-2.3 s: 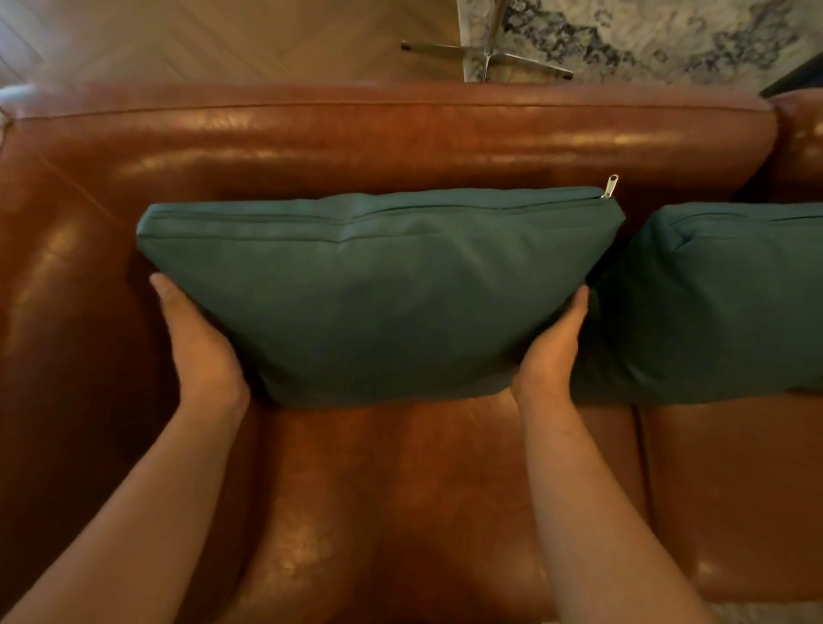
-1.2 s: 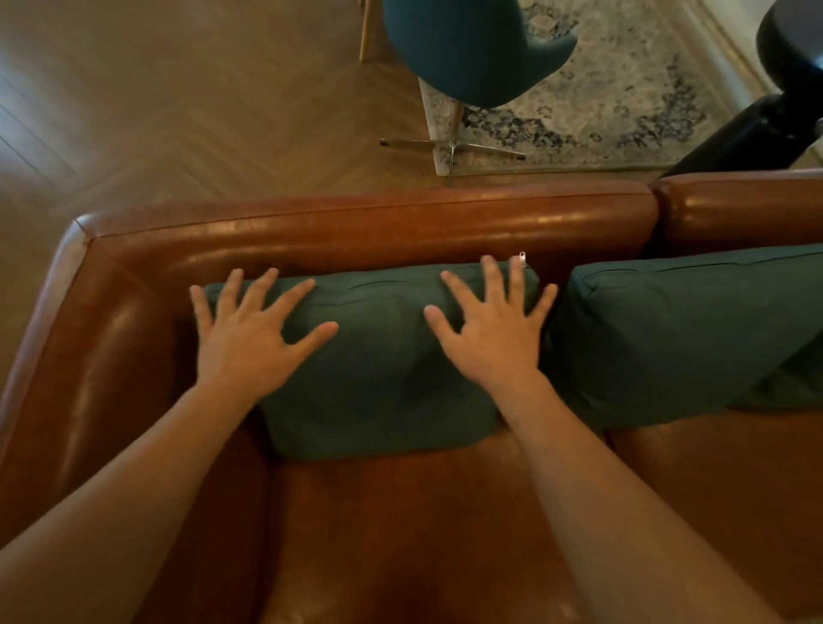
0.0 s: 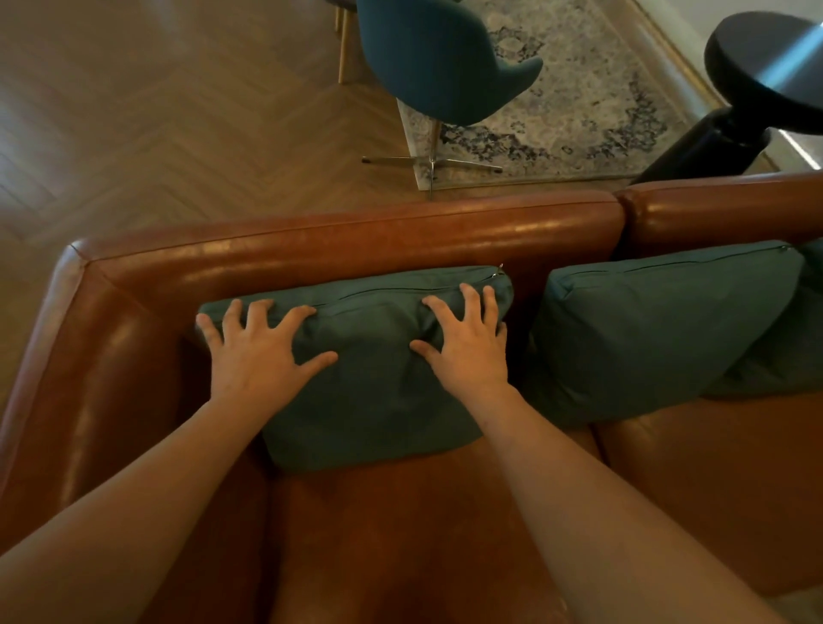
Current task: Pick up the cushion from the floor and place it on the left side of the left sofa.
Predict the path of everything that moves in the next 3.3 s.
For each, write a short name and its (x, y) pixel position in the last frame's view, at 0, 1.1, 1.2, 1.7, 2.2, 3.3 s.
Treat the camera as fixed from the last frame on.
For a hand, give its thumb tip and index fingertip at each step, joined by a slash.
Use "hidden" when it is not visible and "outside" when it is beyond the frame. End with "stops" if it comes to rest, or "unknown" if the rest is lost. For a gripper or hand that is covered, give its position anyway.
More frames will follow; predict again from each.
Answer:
left hand: (336, 351)/(305, 305) (341, 359)/(302, 276) (364, 364)/(323, 278) (674, 460)/(615, 335) outside (669, 306)/(623, 261)
right hand: (412, 338)/(427, 295) (465, 340)/(458, 279) (485, 345)/(482, 280) (731, 435)/(732, 336) outside (715, 279)/(694, 259)

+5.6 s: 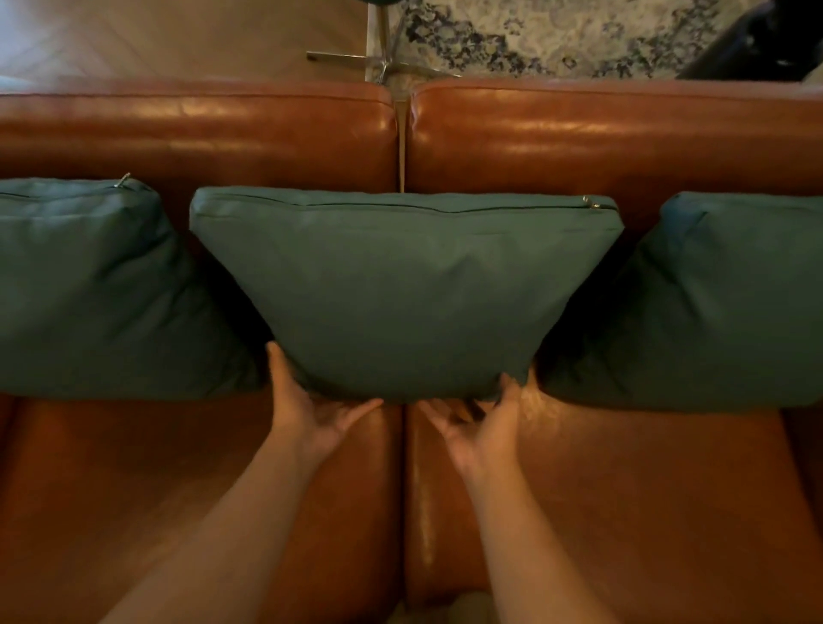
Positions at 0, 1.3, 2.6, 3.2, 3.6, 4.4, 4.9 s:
left hand: (284, 335)/(332, 346) (289, 240)/(255, 177) (250, 229)/(232, 234) (356, 289)/(310, 219) (315, 361)/(264, 265) outside/(818, 191) outside
right hand: (489, 368)/(466, 367) (529, 232)/(559, 177) (522, 242)/(552, 226) (479, 280)/(509, 220) (454, 321)/(489, 232) outside outside

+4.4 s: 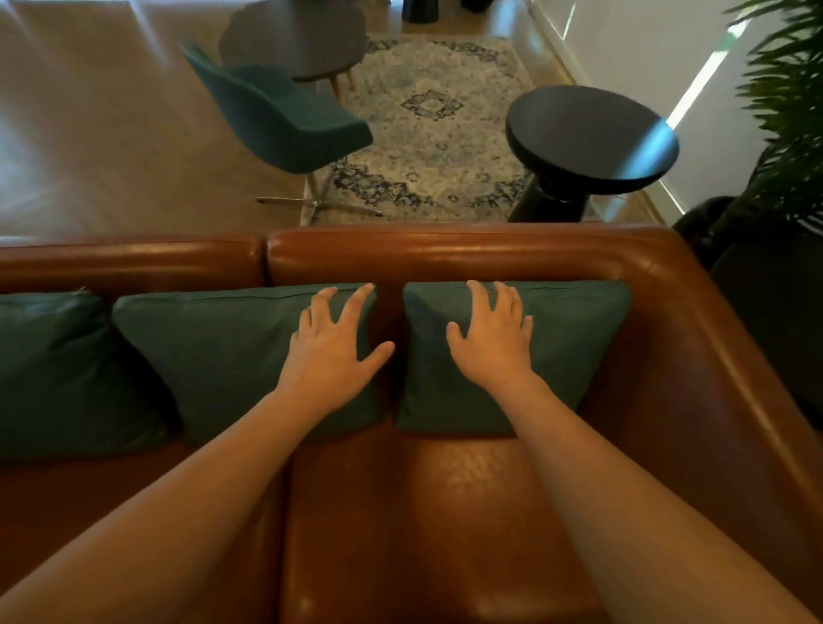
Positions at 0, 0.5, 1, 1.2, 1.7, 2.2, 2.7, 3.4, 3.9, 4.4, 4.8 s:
teal zippered cushion: (508, 354) (500, 353) (501, 350) (500, 351) (501, 351) (496, 355) (493, 354) (501, 344) (512, 336) stops
left hand: (392, 340)/(365, 278) (503, 337)/(485, 290) (469, 312)/(443, 277) (466, 311)/(439, 283) (456, 293)/(417, 302) (419, 334)/(419, 346) (409, 361)/(416, 381) (458, 369)/(409, 374) (493, 356)/(457, 318) (499, 316)/(484, 290) (474, 310)/(453, 285)
right hand: (453, 321)/(475, 280) (519, 327)/(525, 287) (549, 296)/(553, 272) (564, 300)/(568, 284) (586, 298)/(591, 300) (597, 339)/(573, 342) (588, 362)/(564, 366) (569, 384)/(594, 382) (529, 367)/(563, 334) (514, 306)/(510, 285) (576, 298)/(577, 278)

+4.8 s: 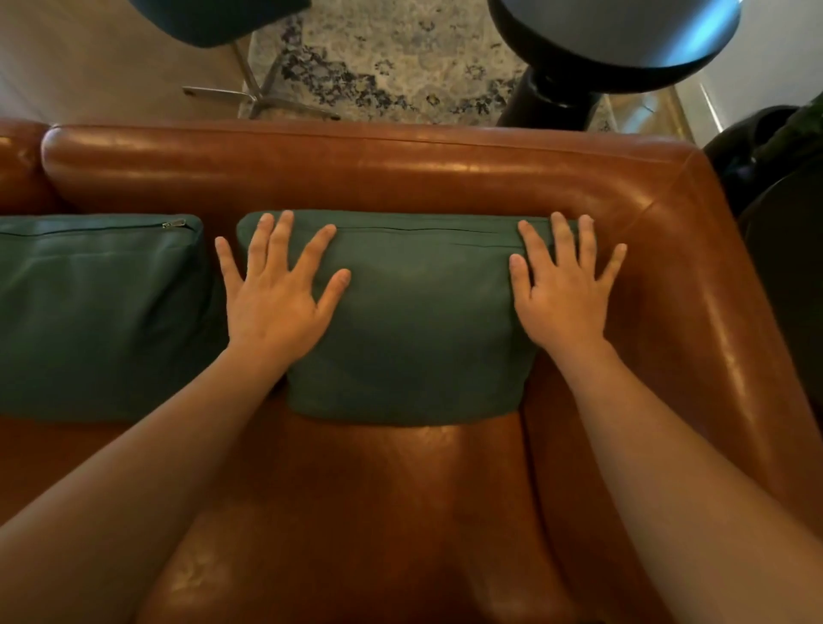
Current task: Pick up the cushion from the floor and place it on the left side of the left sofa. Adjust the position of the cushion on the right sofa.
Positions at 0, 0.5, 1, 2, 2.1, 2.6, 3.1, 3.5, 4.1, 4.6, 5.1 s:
left hand: (343, 268)/(322, 225) (298, 251)/(222, 241) (346, 337)/(285, 280) outside unknown
right hand: (518, 254)/(528, 221) (548, 278)/(570, 277) (509, 317)/(566, 288) outside unknown

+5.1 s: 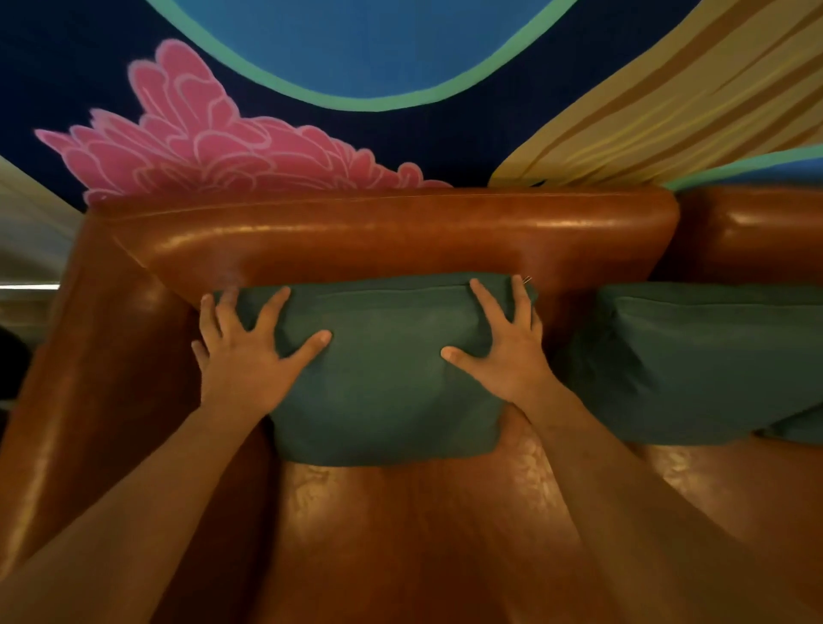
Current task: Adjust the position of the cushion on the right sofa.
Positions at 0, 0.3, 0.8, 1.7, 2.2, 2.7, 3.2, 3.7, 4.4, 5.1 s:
teal zippered cushion: (383, 369) (378, 366) (384, 362) (383, 363) (382, 362) (377, 367) (376, 366) (379, 367) (379, 368) (367, 368)
left hand: (326, 334)/(275, 286) (294, 332)/(263, 333) (348, 365)/(258, 334) (347, 421)/(308, 404) (274, 406)/(285, 416) (296, 386)/(228, 351) (346, 339)/(333, 299) (271, 316)/(246, 287) (278, 334)/(241, 323) (421, 441)/(330, 317)
right hand: (440, 353)/(476, 278) (449, 346)/(517, 325) (444, 360)/(495, 329) (440, 429)/(478, 373) (477, 407)/(471, 398) (428, 402)/(479, 364) (365, 336)/(380, 293) (473, 304)/(491, 269) (471, 341)/(513, 321) (511, 411)/(573, 313)

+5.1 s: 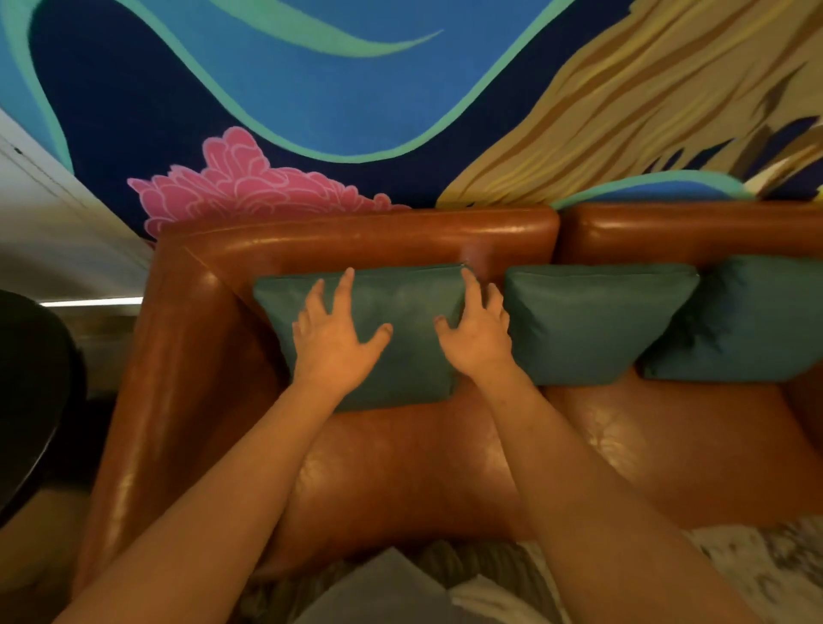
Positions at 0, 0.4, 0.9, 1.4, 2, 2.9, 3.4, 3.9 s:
teal zippered cushion: (592, 322) (592, 322) (592, 322) (592, 322) (573, 321) stops
left hand: (390, 323)/(345, 268) (518, 361)/(473, 296) (676, 385)/(636, 316) (626, 330)/(595, 273) (604, 295)/(570, 263) (589, 296)/(545, 264) (587, 286)/(539, 257) (561, 267)/(522, 277)
right hand: (436, 315)/(466, 267) (552, 350)/(584, 295) (749, 371)/(771, 317) (668, 330)/(677, 284) (605, 285)/(595, 264) (657, 276)/(663, 260) (625, 279)/(619, 259) (666, 278)/(663, 277)

